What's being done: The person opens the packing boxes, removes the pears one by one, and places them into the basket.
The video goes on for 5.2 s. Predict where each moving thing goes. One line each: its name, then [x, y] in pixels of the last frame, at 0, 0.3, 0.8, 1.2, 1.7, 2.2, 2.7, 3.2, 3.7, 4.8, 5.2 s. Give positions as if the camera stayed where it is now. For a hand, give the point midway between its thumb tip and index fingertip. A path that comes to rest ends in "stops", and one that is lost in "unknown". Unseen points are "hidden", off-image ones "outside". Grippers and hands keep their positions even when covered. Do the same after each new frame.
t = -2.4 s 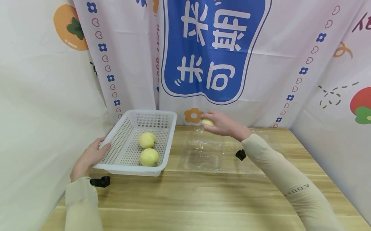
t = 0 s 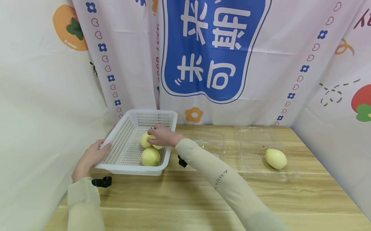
right hand: [143, 137] [142, 139] [139, 144] [141, 140] [147, 136] [155, 131] [167, 130] [185, 136] [211, 138] [248, 144] [253, 150]

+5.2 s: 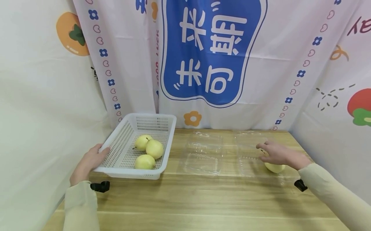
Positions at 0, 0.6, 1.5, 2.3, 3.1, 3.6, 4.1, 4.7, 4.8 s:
yellow pear: [275, 164] [273, 162] [272, 166] [271, 165] [259, 152] [240, 143] [219, 138] [191, 129] [187, 128]
right hand: [252, 153] [257, 157] [256, 164] [255, 165] [244, 151] [227, 144] [204, 137] [179, 131] [175, 131]

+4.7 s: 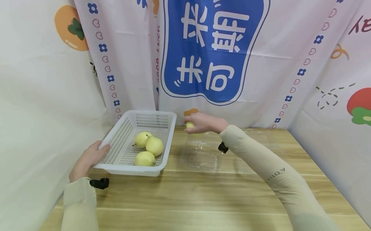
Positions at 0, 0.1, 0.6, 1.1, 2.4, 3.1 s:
yellow pear: [192, 126] [188, 126] [169, 125] [147, 131] [136, 152] [132, 159]
right hand: [180, 129] [176, 128] [156, 126] [131, 131] [123, 149] [127, 145]

